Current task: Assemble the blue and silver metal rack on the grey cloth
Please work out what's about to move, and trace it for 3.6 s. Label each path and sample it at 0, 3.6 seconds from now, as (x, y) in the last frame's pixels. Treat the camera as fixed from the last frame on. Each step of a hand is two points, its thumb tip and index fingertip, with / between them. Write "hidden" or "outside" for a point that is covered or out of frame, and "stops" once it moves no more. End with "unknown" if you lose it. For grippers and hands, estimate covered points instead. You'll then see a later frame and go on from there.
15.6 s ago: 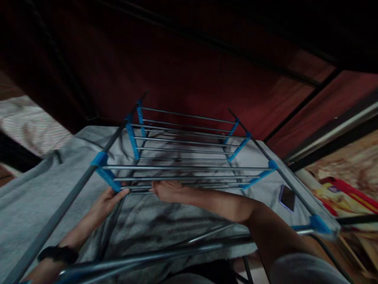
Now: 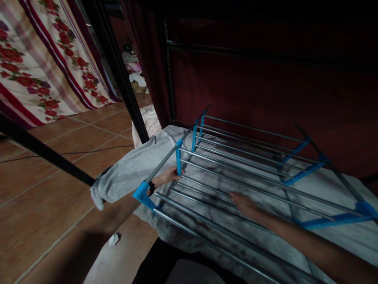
blue and silver metal rack: (239, 177) (225, 167)
silver metal rod: (230, 196) (241, 194)
left hand: (181, 179)/(181, 176) (258, 208)/(260, 208)
right hand: (233, 200)/(230, 202) (292, 226)/(295, 222)

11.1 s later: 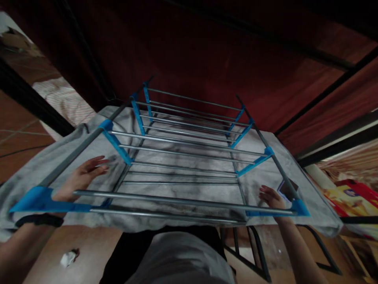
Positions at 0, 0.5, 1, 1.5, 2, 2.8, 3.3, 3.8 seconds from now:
blue and silver metal rack: (186, 154) (186, 154) (186, 154) (186, 154) (195, 149) (192, 150) (189, 152) (186, 150)
silver metal rod: (171, 216) (184, 221) (164, 211) (171, 207) (171, 207) (170, 206) (169, 206) hidden
left hand: (108, 161)/(105, 159) (58, 233)/(51, 232) (162, 230)/(179, 220) (183, 210)/(194, 207) (188, 210)/(197, 205) (184, 211)/(197, 204) (185, 210)/(197, 203) unknown
right hand: (264, 194)/(265, 191) (216, 238)/(214, 224) (219, 224)/(213, 215) (220, 213)/(218, 203) (255, 223)/(262, 216) (254, 216)/(256, 214) (254, 222)/(256, 212) (248, 223)/(247, 216)

